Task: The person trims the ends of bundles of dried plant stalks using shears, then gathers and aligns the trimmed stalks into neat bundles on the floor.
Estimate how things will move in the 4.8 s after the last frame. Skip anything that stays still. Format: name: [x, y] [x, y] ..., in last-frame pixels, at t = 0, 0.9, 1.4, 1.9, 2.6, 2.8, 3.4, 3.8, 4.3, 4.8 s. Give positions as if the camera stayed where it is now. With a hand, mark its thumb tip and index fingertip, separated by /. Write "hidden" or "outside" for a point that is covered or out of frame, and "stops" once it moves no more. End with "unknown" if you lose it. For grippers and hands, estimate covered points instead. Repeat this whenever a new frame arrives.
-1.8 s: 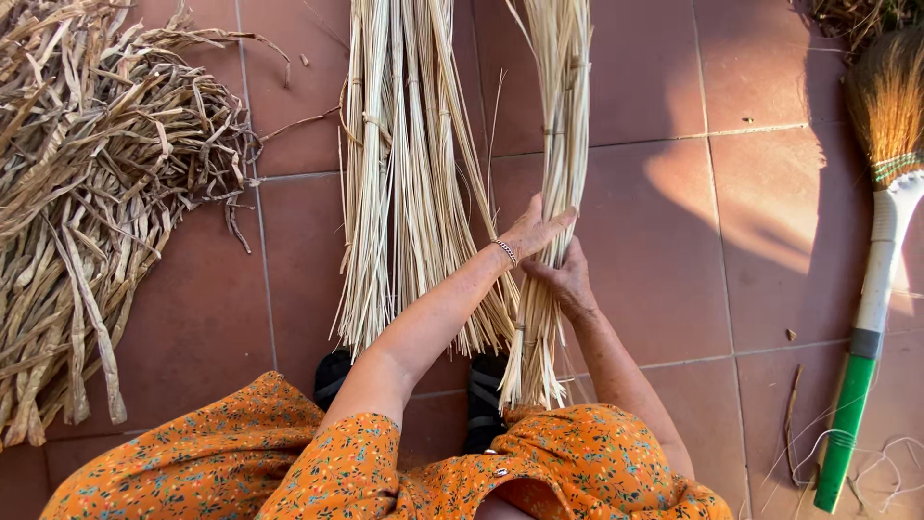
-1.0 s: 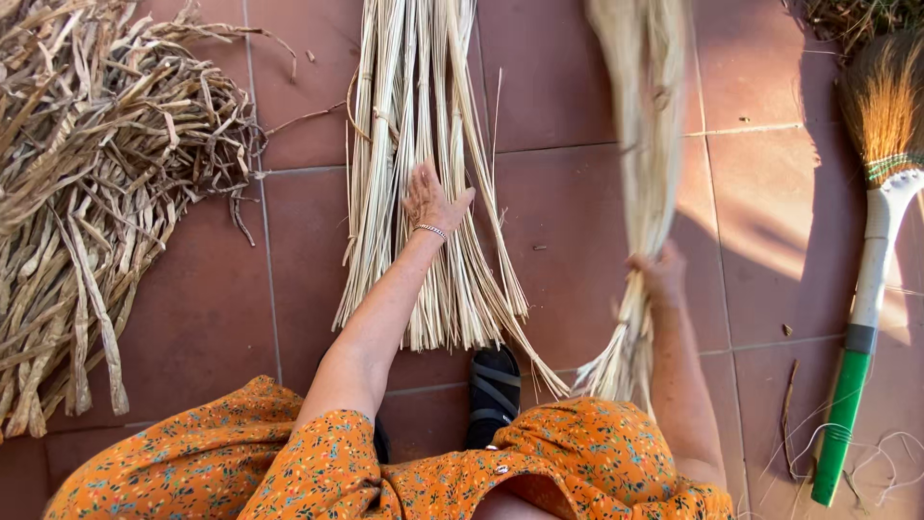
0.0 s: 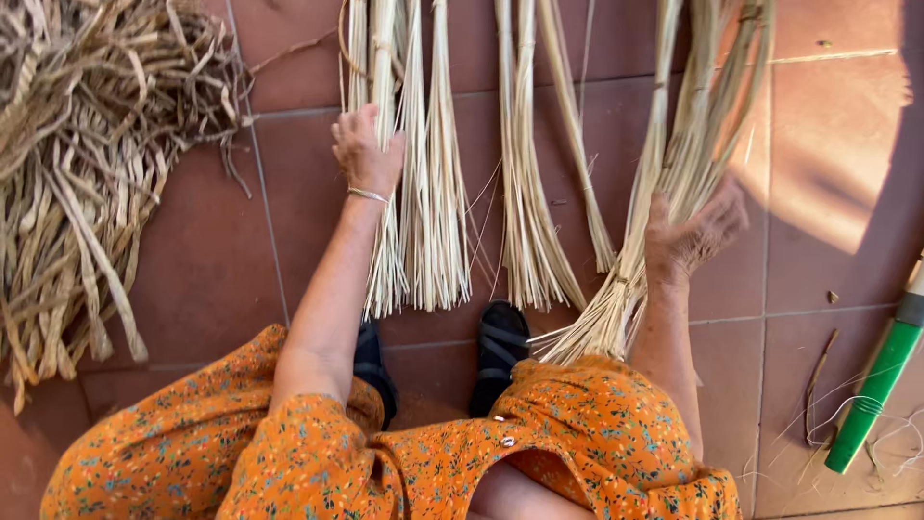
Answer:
medium bundle of tan stalks: [523, 159] [557, 167] [549, 174] stops
thin bundle of tan stalks: [575, 144] [592, 123] [583, 125] [583, 125] [583, 125] [583, 125] [606, 169] [593, 156] [587, 171] [673, 141]
white stalk bundle with brown knot: [381, 130] [322, 184] [321, 184] [320, 185] [321, 145] stops
left hand: [412, 134]/[384, 107] [314, 136]/[305, 136] unknown
right hand: [644, 194]/[704, 177] [574, 185]/[587, 181] [564, 201]/[573, 191] [556, 200]/[566, 192] [556, 162]/[564, 164] [581, 176]/[583, 174] [589, 201]/[596, 205] [573, 207]/[580, 213] [563, 206]/[564, 216] [600, 190]/[622, 181]

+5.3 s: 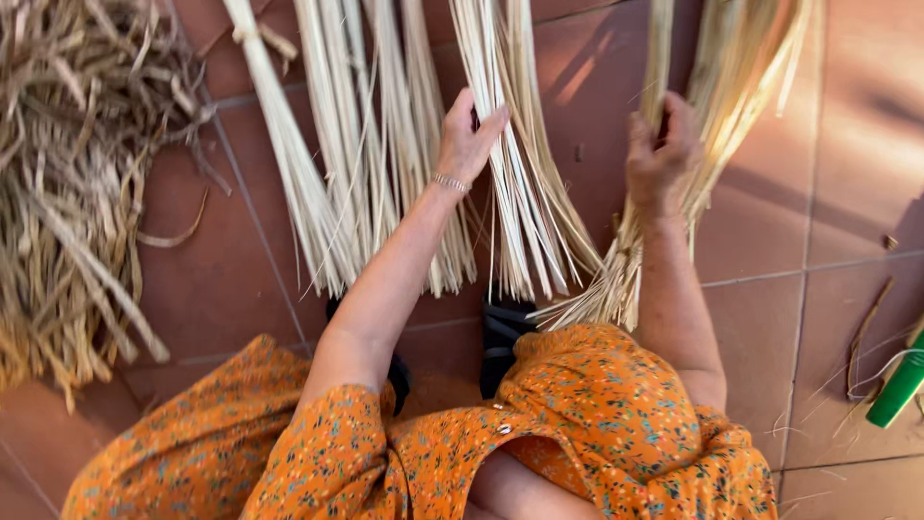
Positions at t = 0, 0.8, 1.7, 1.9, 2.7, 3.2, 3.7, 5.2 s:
large curved bundle of pale stalks: [726, 101] [726, 101] [711, 150] [708, 158] [705, 202] [704, 222] [749, 208] outside
thin bundle of tan stalks: [657, 72] [659, 80] outside stops
slim bundle of white stalks: [498, 137] [573, 99] stops
broom with green and white handle: [898, 387] [898, 387] [898, 387] [898, 387] [898, 387] [898, 387] [898, 387] outside
left hand: [513, 109]/[496, 102] [448, 164]/[435, 148] [414, 117]/[398, 84] [388, 98]/[383, 78] [388, 85]/[376, 75] [449, 155]/[470, 83] [453, 188]/[500, 126] [730, 231]/[752, 188]
right hand: [628, 117]/[649, 98] [639, 127]/[644, 144] unknown

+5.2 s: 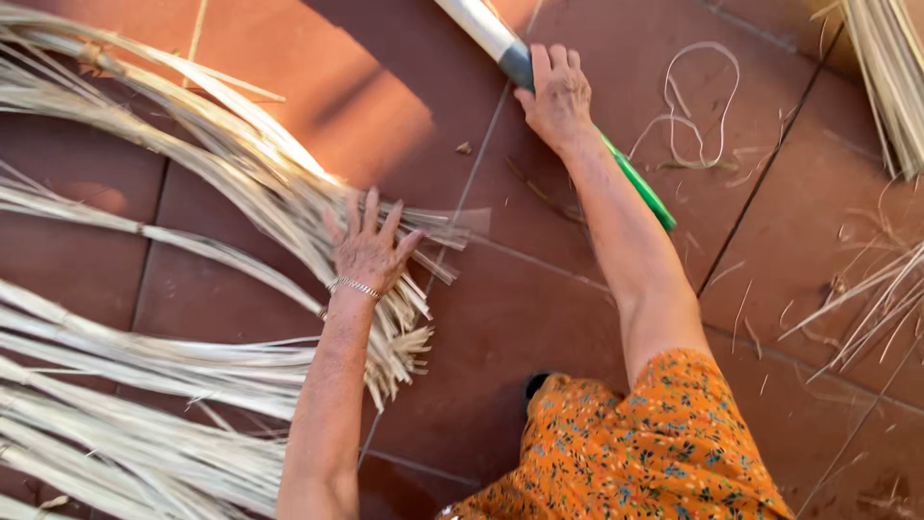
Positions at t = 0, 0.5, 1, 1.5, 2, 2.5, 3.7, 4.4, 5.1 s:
straight bundle of flat pale strips: [888, 79] [885, 44] [883, 16] [921, 202] [680, 298] outside outside outside outside
broom with green and white handle: [491, 36] [335, 254] stops
left hand: [418, 238]/[394, 199] [390, 278]/[367, 230] [401, 261]/[377, 214] [450, 207]/[419, 155] [532, 352]/[516, 174] [302, 419]/[269, 313] outside outside [161, 488]/outside

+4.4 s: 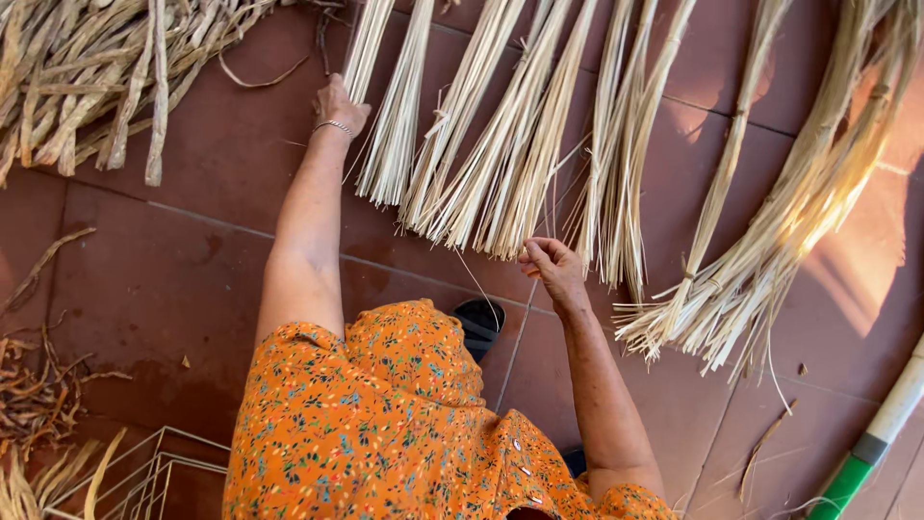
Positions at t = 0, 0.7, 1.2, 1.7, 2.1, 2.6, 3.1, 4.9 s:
large curved bundle of pale stalks: [816, 166] [816, 166] [816, 166] [816, 166] [816, 166] [724, 285] [691, 271] [756, 231]
slim bundle of white stalks: [599, 152] [599, 152] [599, 152] [632, 155] [651, 186] [610, 180] hidden hidden
bundle of cream stalks: [455, 116] [455, 116] [455, 116] [470, 92] [454, 81] [486, 62] [484, 80] hidden
left hand: [377, 97]/[342, 60] [427, 82]/[393, 46] [433, 76]/[428, 42] [463, 94]/[445, 78] [444, 91]/[435, 92] [456, 101]/[456, 63] [564, 219]/[588, 203] outside
right hand: [531, 243]/[526, 241] [523, 253]/[520, 250] [555, 243]/[561, 236] [611, 213]/[616, 226] [625, 241]/[624, 245] [671, 278]/[696, 277] [634, 299]/[661, 282] unknown

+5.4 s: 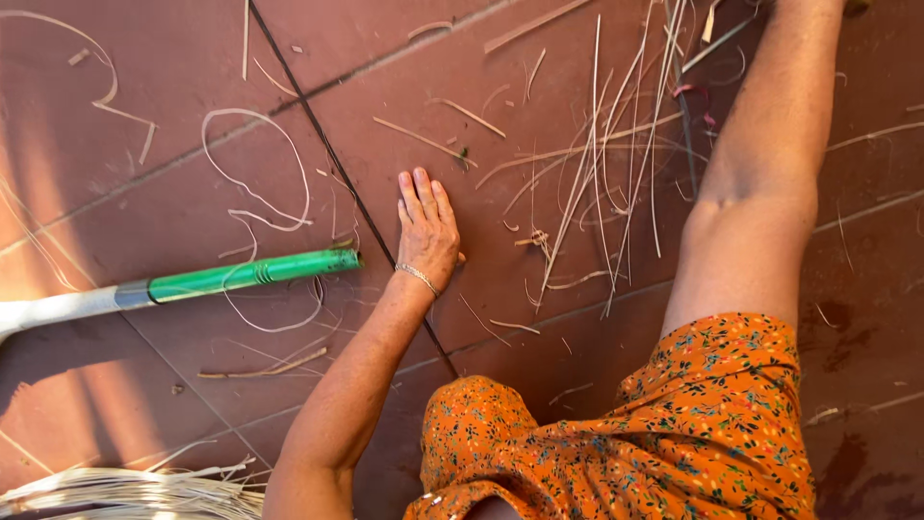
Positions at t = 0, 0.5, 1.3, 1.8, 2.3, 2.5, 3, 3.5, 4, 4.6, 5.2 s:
black metal shears: hidden hidden [358, 336] [228, 478] [387, 405] [368, 409] [358, 428] stops
small bunch of loose thin strands: [614, 144] [614, 144] [586, 173] [433, 210] [257, 427] [231, 457] [230, 440] [252, 361] [239, 395] [272, 313] [204, 440]
left hand: [460, 255]/[433, 181] [496, 243]/[461, 163] [370, 338]/[368, 341] [230, 467]/[240, 468] [388, 399]/[390, 397] [373, 400]/[365, 387] [148, 473]/[168, 455] outside [158, 469]/[178, 459] [139, 500]/[155, 504] outside/[151, 519]

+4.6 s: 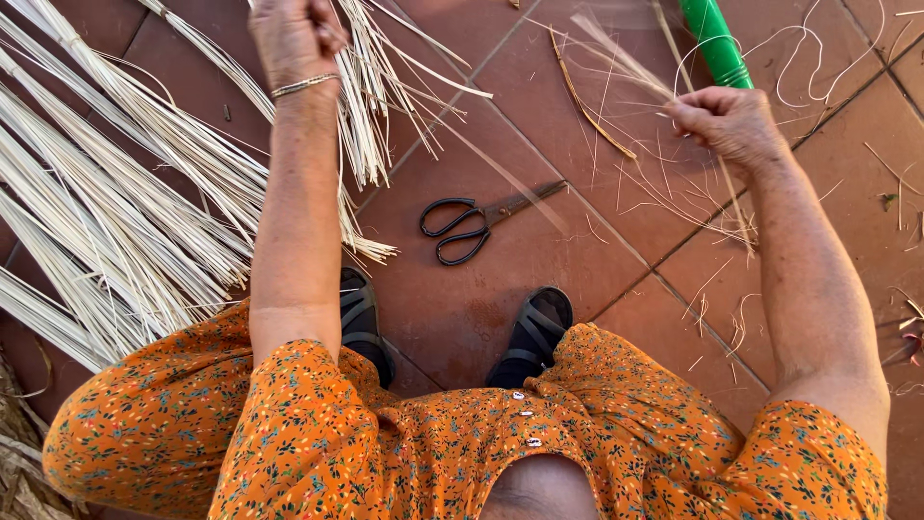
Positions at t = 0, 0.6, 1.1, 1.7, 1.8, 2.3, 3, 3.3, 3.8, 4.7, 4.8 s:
small bunch of loose thin strands: [657, 90] [567, 60] [610, 58] [672, 132] [676, 130] [655, 93] [706, 135] [688, 72] [651, 87] [582, 50] [584, 49]
left hand: outside outside/[352, 5] [466, 9]/[479, 21] [534, 78]/[543, 95] [545, 102]/[550, 116] [542, 47]/[561, 60] [488, 21]/[497, 1] [649, 42]/[638, 53] outside outside outside
right hand: [675, 110]/[677, 108] [578, 97]/[573, 80] [577, 109]/[588, 73] [669, 43]/[667, 53] [672, 37]/[668, 48] [596, 126]/[599, 82] [722, 43]/[699, 57] [663, 80]/[648, 78] [668, 140]/[670, 137] [760, 63]/[691, 73] [748, 61]/[685, 72]

